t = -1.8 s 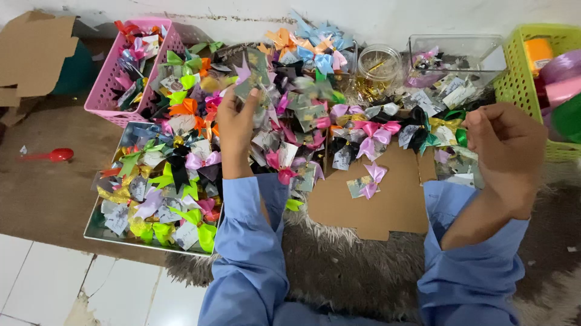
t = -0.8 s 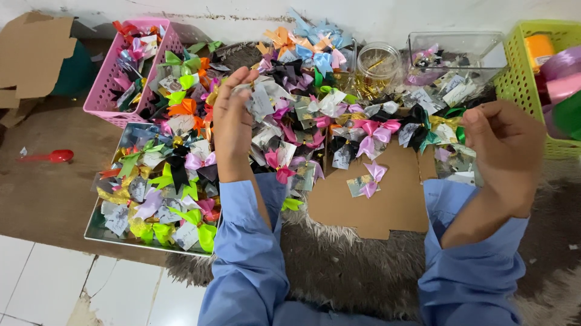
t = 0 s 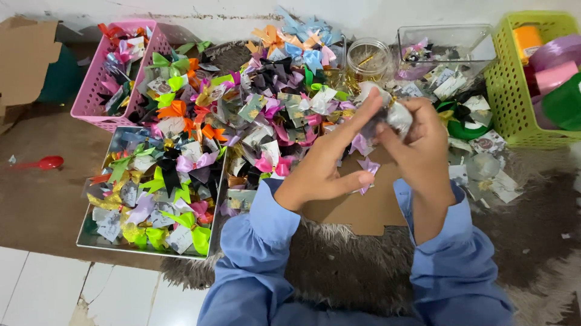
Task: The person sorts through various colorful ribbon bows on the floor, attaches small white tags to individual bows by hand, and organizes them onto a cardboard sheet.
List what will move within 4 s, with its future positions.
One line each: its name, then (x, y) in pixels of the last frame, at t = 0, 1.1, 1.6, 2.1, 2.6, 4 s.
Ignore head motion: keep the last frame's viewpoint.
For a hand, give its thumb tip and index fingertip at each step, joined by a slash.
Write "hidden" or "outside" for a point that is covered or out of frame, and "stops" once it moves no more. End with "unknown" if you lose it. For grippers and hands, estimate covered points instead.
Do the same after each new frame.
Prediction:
white ribbon bow with tag: (385, 109) (362, 123) (362, 125) (364, 122) (392, 109) (371, 103)
left hand: (379, 182)/(380, 99) (349, 128)/(352, 108) (356, 136)/(355, 111) (361, 137)/(356, 106) (311, 129)/(314, 113) (258, 89)/(264, 101)
right hand: (379, 128)/(395, 112) (373, 136)/(379, 111) (372, 139)/(378, 114) (370, 137)/(381, 106) (398, 120)/(412, 99) (371, 125)/(367, 111)

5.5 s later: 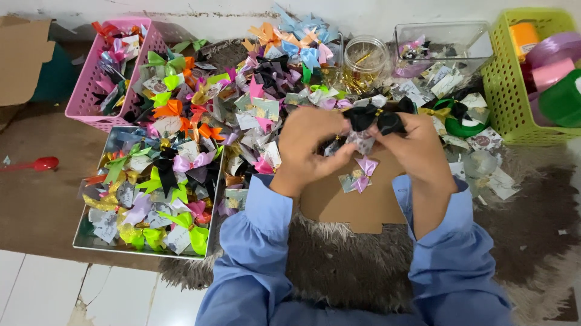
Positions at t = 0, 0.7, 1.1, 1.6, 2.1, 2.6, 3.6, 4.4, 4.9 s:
black ribbon bow with tag: (374, 120) (356, 128) (352, 123) (353, 127) (352, 130) (348, 131) (350, 120) (351, 123) (353, 130)
left hand: (358, 147)/(351, 127) (350, 127)/(352, 113) (349, 125)/(350, 111) (354, 124)/(360, 112) (353, 128)/(362, 117) (350, 130)/(353, 118) (353, 126)/(354, 104) (354, 122)/(356, 111) (358, 133)/(356, 104)
right hand: (366, 130)/(374, 139) (360, 152)/(360, 120) (366, 141)/(372, 101) (365, 130)/(368, 118) (368, 130)/(371, 123) (370, 128)/(369, 128) (361, 132)/(369, 106) (366, 128)/(371, 110) (367, 129)/(370, 123)

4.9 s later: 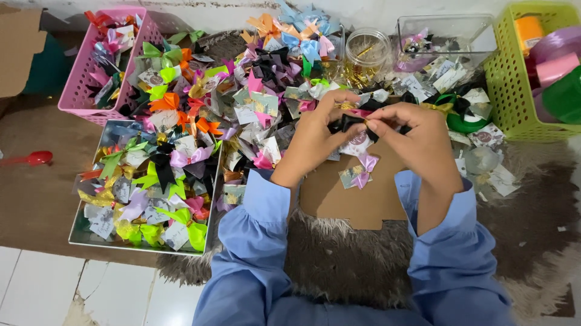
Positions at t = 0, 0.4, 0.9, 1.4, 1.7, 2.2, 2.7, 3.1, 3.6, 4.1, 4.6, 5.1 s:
black ribbon bow with tag: (356, 124) (360, 118) (424, 97) (407, 114) (397, 114) stops
lilac ribbon bow with tag: hidden hidden hidden hidden hidden hidden hidden hidden (218, 43) (265, 80) (265, 80) (254, 76)
left hand: (360, 127)/(359, 98) (365, 130)/(365, 94) (343, 107)/(333, 77) (330, 101)/(324, 77) (330, 100)/(324, 77) (286, 86)/(284, 78) (220, 123)/(218, 114) (257, 107)/(254, 90) (217, 78)/(208, 72) (219, 105)/(236, 80) (266, 102)/(255, 87) (261, 89)/(255, 80)
right hand: (370, 123)/(372, 117) (373, 121)/(374, 119) (449, 94)/(452, 88) (422, 116)/(418, 115) (406, 112)/(407, 111) (418, 101)/(422, 99) (503, 81)/(507, 87) (484, 79)/(477, 88) (486, 80)/(475, 89) (484, 79)/(472, 87) (480, 81)/(474, 88) (472, 79)/(463, 92)

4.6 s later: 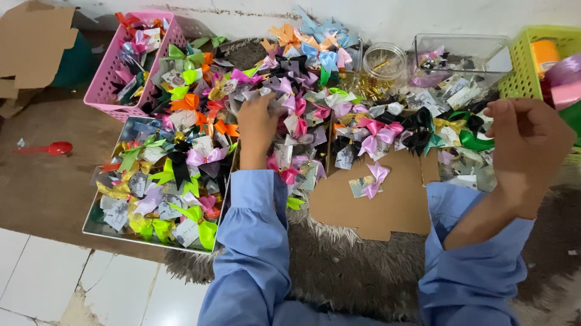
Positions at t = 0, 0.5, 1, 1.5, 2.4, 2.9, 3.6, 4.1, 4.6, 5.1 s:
lilac ribbon bow with tag: (285, 90) (276, 83) (375, 129) (425, 127) (408, 134) (410, 135) (405, 137) stops
bunch of mixed tagged bows: hidden hidden hidden hidden hidden hidden hidden hidden (244, 92) (215, 51)
left hand: (285, 109)/(275, 94) (282, 97)/(277, 87) (369, 143)/(364, 142) (365, 117)/(364, 104) (341, 148)/(348, 138) (341, 151)/(343, 138) (339, 149)/(341, 138) (324, 125)/(325, 117) (277, 125)/(263, 95) (219, 56)/(193, 29)
right hand: (501, 101)/(493, 107) (494, 99)/(483, 110) (391, 131)/(395, 112) (431, 131)/(433, 123) (414, 141)/(416, 136) (415, 143)/(425, 135) (417, 129)/(426, 124) (522, 115)/(521, 120) (532, 112)/(536, 115) (539, 108)/(534, 119)

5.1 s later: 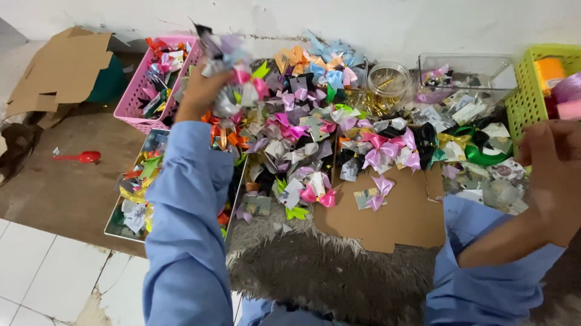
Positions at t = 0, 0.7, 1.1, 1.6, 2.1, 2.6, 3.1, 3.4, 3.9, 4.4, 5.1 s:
bunch of mixed tagged bows: (231, 71) (242, 87) (241, 89) (239, 58) (244, 54) (305, 81) hidden hidden hidden hidden hidden
clear box of blue and peach bows: (324, 69) (324, 69) (324, 69) (324, 69) (324, 69) (324, 69) (325, 68) (323, 67) (290, 69) (266, 84) (279, 106)
green ribbon bow: (330, 93) (330, 93) (330, 93) (330, 93) (330, 93) (330, 93) (330, 93) (330, 93) (311, 108) hidden hidden
light blue long-tailed bow: hidden hidden hidden hidden hidden hidden hidden hidden (275, 41) (253, 71) (279, 129)
left hand: (234, 75)/(212, 52) (242, 83)/(217, 71) (243, 80)/(238, 75) (245, 73)/(229, 55) (266, 81)/(245, 56) (321, 92)/(302, 58) (313, 99)/(313, 79) (305, 92)/(315, 92) (289, 98)/(291, 97) (265, 114)/(268, 107) (263, 124)/(270, 126)
right hand: (540, 123)/(536, 134) (529, 123)/(526, 130) (528, 127)/(526, 132) (524, 125)/(525, 129) (517, 125)/(522, 129) (518, 122)/(511, 128) (518, 122)/(507, 129) (510, 125)/(500, 130) (443, 132)/(440, 138) (424, 137)/(423, 139) (387, 149)/(388, 139)

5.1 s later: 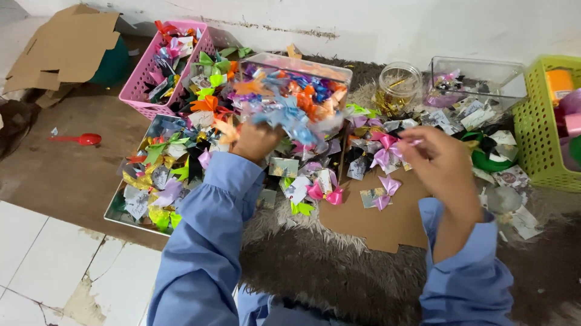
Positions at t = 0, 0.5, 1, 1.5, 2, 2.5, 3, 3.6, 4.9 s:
clear box of blue and peach bows: (292, 98) (309, 100) (321, 55) (342, 50) (346, 59) (353, 60) stops
green ribbon bow: hidden hidden (320, 102) (341, 86) (353, 98) (348, 69) (402, 131) (417, 140) (399, 134)
light blue long-tailed bow: (292, 120) (310, 215) (310, 215) (310, 215) (310, 215) (310, 215) (310, 215) hidden hidden
left hand: (273, 115)/(279, 117) (295, 134)/(296, 125) (302, 75)/(306, 77) (318, 64)/(327, 68) (323, 81)/(330, 84) (342, 71)/(351, 62) (386, 131)/(395, 109) (407, 136)/(410, 129) (402, 139)/(404, 123)
right hand: (399, 147)/(400, 137) (366, 159)/(365, 136) (410, 142)/(415, 119) (476, 133)/(478, 118) (478, 133)/(475, 121) (450, 136)/(448, 124) (404, 138)/(410, 130) (409, 142)/(415, 127) (406, 134)/(408, 128)

